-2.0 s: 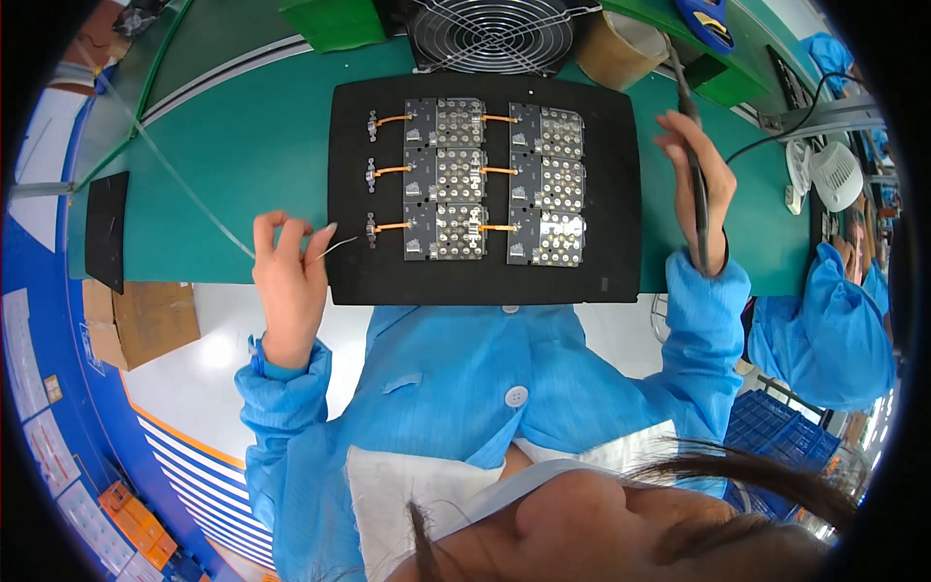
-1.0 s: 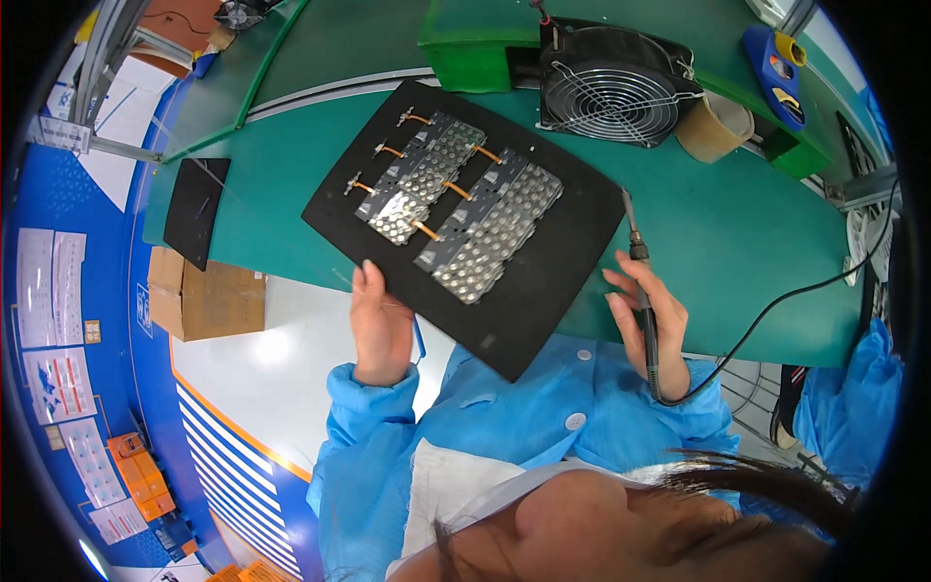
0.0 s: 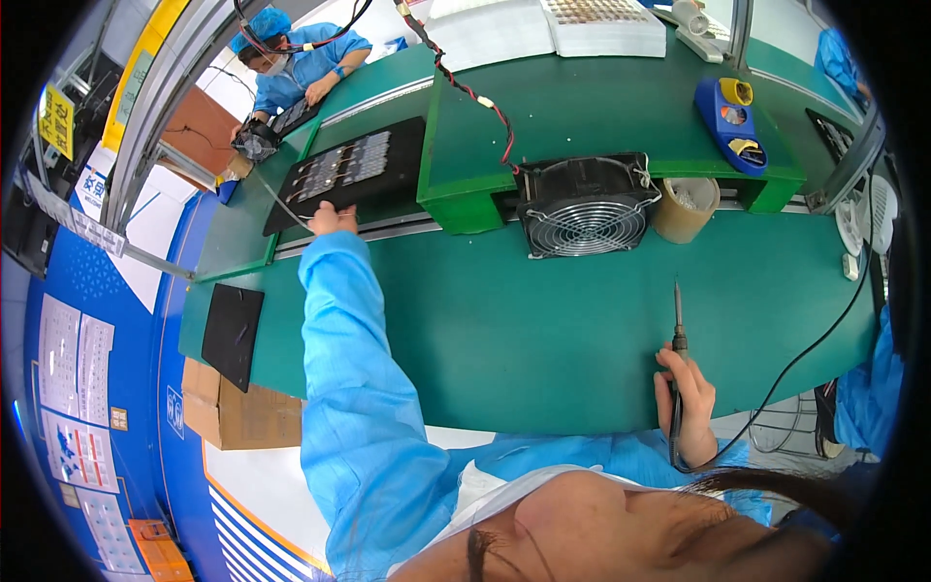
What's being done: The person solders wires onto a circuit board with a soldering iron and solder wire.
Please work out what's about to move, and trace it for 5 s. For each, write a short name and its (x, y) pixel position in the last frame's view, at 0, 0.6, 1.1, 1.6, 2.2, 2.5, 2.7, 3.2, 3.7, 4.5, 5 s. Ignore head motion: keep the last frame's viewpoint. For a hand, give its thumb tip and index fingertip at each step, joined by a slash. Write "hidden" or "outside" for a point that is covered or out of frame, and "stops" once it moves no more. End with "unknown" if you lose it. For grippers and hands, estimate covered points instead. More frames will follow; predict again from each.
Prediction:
black foam tray with six circuit boards: (349, 169) (394, 151) (397, 149) (412, 154) stops
soldering iron: (679, 372) (679, 373) (676, 370) (675, 371) (679, 370) (667, 364) (663, 365) (658, 369) (676, 370) (708, 365) (700, 355)
solder wire: (291, 212) (355, 193) (356, 204) (357, 218) (503, 305) (547, 331) (546, 328) (546, 329) (541, 322) (358, 318) (281, 296)
left hand: (324, 199)/(315, 199) (391, 186)/(406, 189) (366, 190)/(380, 188) (370, 220)/(389, 253) (540, 324)/(523, 361) (612, 351)/(616, 351) (615, 360)/(625, 350) (614, 368)/(627, 355) (610, 363)/(625, 360) (427, 304)/(430, 298) (316, 248)/(308, 254)
right hand: (665, 376)/(667, 351) (664, 376)/(666, 352) (660, 375)/(665, 350) (655, 373)/(664, 349) (660, 368)/(671, 343) (637, 375)/(654, 342) (640, 373)/(650, 343) (645, 375)/(645, 350) (659, 375)/(663, 347) (684, 363)/(695, 337) (685, 359)/(687, 328)

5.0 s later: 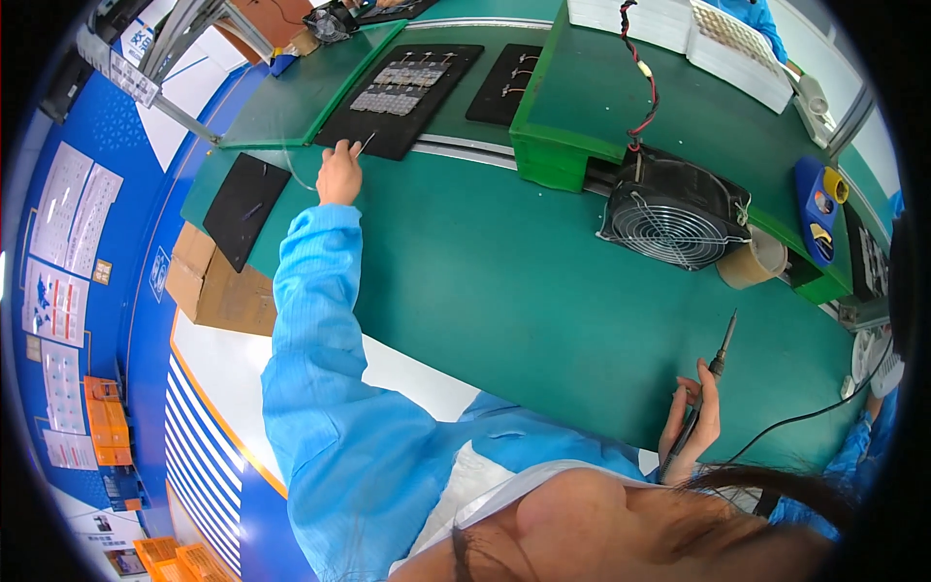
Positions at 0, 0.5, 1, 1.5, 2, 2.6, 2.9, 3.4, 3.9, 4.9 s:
black foam tray with six circuit boards: (402, 90) (409, 87) (413, 205) (415, 218) (420, 260) (421, 258) (428, 266) (471, 290) (505, 285) (495, 278)
soldering iron: (704, 396) (704, 396) (703, 392) (701, 402) (699, 398) (692, 407) (675, 416) (623, 369) (651, 345) (553, 283)
solder wire: (305, 183) (345, 152) (403, 279) (304, 144) (283, 197) (260, 211) (284, 206) (297, 220) (302, 232) (352, 165)
left hand: (361, 144)/(349, 148) (406, 148)/(388, 142) (477, 301)/(466, 299) (355, 145)/(360, 133) (333, 196)/(335, 178) (300, 214)/(302, 199) (337, 198)/(332, 189) (342, 238)/(342, 224) (357, 267)/(351, 265) (398, 199)/(402, 190)
right hand: (689, 393)/(704, 366) (690, 389)/(705, 362) (689, 388)/(703, 361) (686, 397)/(701, 374) (685, 392)/(698, 371) (675, 402)/(687, 382) (657, 410)/(670, 388) (605, 368)/(618, 332) (644, 338)/(653, 295) (521, 306)/(540, 240)

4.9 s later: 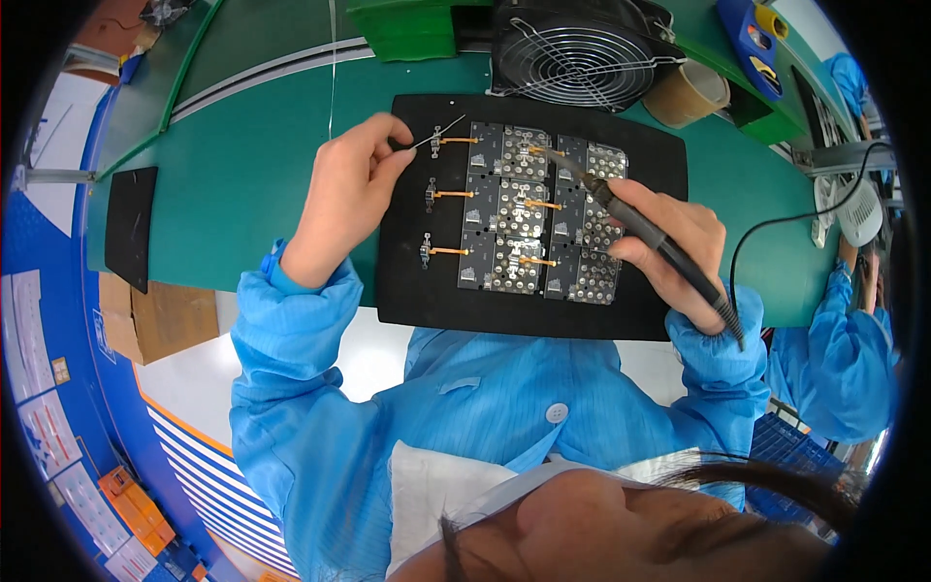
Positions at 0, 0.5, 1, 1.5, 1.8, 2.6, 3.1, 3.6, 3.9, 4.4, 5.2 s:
soldering iron: (640, 226) (598, 186) (591, 186) (589, 186) (590, 185) (593, 186) (593, 184) (597, 187) (620, 193) (772, 214) (597, 250)
solder wire: (330, 128) (335, 98) (344, 114) (366, 125) (366, 130) (378, 120) (379, 120) (378, 122) (378, 111) (336, 118) (348, 159)
left hand: (402, 155)/(404, 143) (412, 149)/(416, 137) (429, 144)/(431, 134) (448, 141)/(446, 131) (462, 148)/(456, 135) (469, 146)/(466, 139) (469, 145)/(467, 135) (469, 145)/(467, 135) (461, 142)/(457, 135) (401, 155)/(390, 163) (421, 217)/(427, 209)
right hand: (610, 249)/(619, 186) (562, 189)/(560, 148) (557, 191)/(554, 149) (558, 195)/(554, 150) (558, 191)/(555, 149) (560, 195)/(559, 151) (562, 194)/(562, 151) (563, 197)/(562, 156) (587, 202)/(587, 160) (754, 194)/(765, 171) (559, 259)/(554, 209)

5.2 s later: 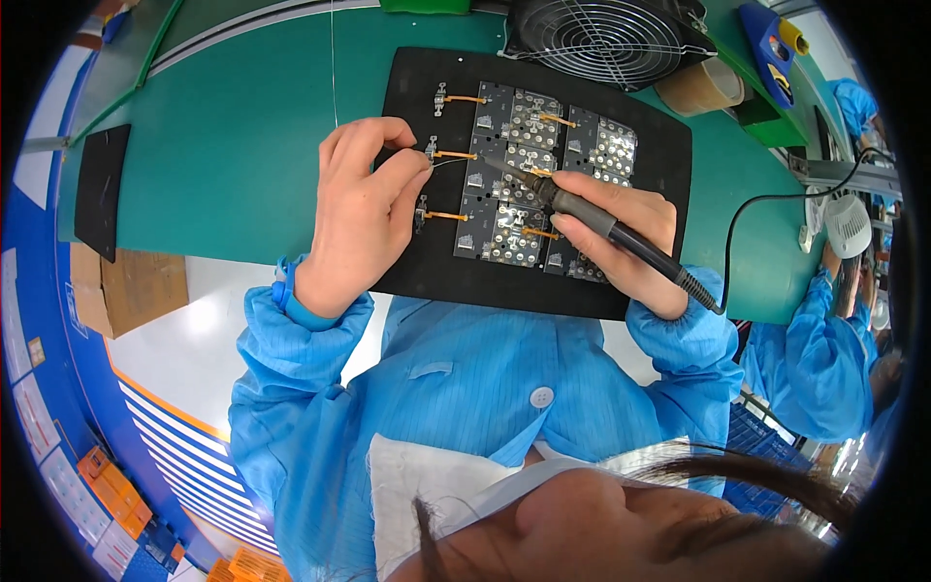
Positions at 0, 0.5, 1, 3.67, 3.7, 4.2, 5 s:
soldering iron: (599, 221) (590, 220) (591, 219) (718, 235) (730, 229) (734, 211) (578, 280)
solder wire: (336, 111) (346, 105) (368, 114) (326, 113) (326, 115) (292, 174) (341, 171)
left hand: (412, 175)/(419, 166) (423, 169)/(429, 159) (443, 157)/(440, 150) (406, 158)/(399, 152) (402, 161)/(395, 155) (394, 221)/(391, 217) (432, 215)/(430, 210)
right hand: (559, 228)/(558, 176) (553, 226)/(551, 178) (553, 221)/(553, 175) (683, 233)/(697, 197) (705, 225)/(720, 194) (705, 186)/(721, 159) (546, 279)/(543, 237)

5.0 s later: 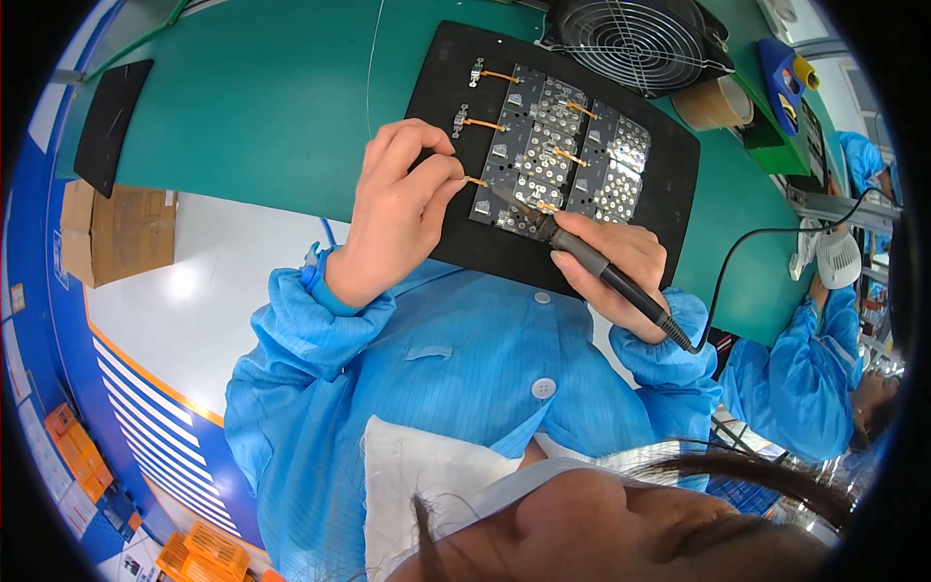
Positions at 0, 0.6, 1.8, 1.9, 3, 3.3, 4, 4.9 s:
soldering iron: (589, 259) (591, 252) (593, 255) (593, 255) (762, 216) (739, 198) (684, 217) (677, 199)
solder wire: (368, 122) (360, 136) (365, 136) (365, 136) (348, 111) (484, 97) (438, 59) (462, 43)
left hand: (450, 181)/(451, 173) (464, 170)/(457, 156) (468, 178)/(468, 170) (468, 178)/(468, 170) (449, 140)/(449, 141) (570, 175)/(571, 174) (535, 148)/(547, 138) (546, 116)/(558, 103)
right hand: (556, 256)/(560, 212) (561, 251)/(565, 207) (563, 259)/(567, 214) (563, 260)/(567, 215) (743, 196)/(760, 172) (721, 179)/(731, 154) (650, 222)/(656, 178) (651, 192)/(656, 157)

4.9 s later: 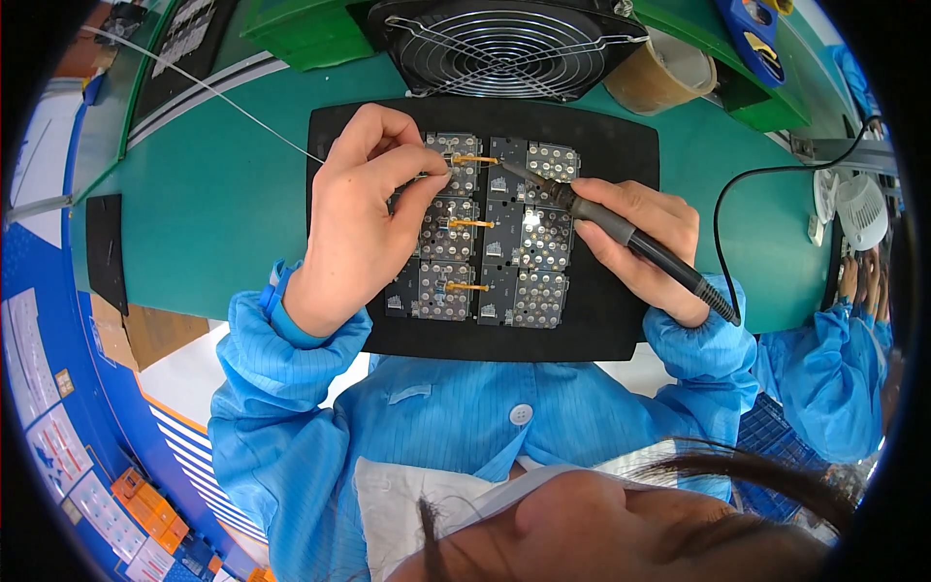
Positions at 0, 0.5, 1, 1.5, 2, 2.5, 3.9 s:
solder wire: (308, 154) (317, 147) (332, 139) (339, 141) (355, 137) (358, 136) (362, 133)
left hand: (430, 184)/(434, 167) (437, 177)/(439, 161) (453, 169)/(456, 157) (468, 165)/(471, 149) (475, 160)/(477, 147) stops

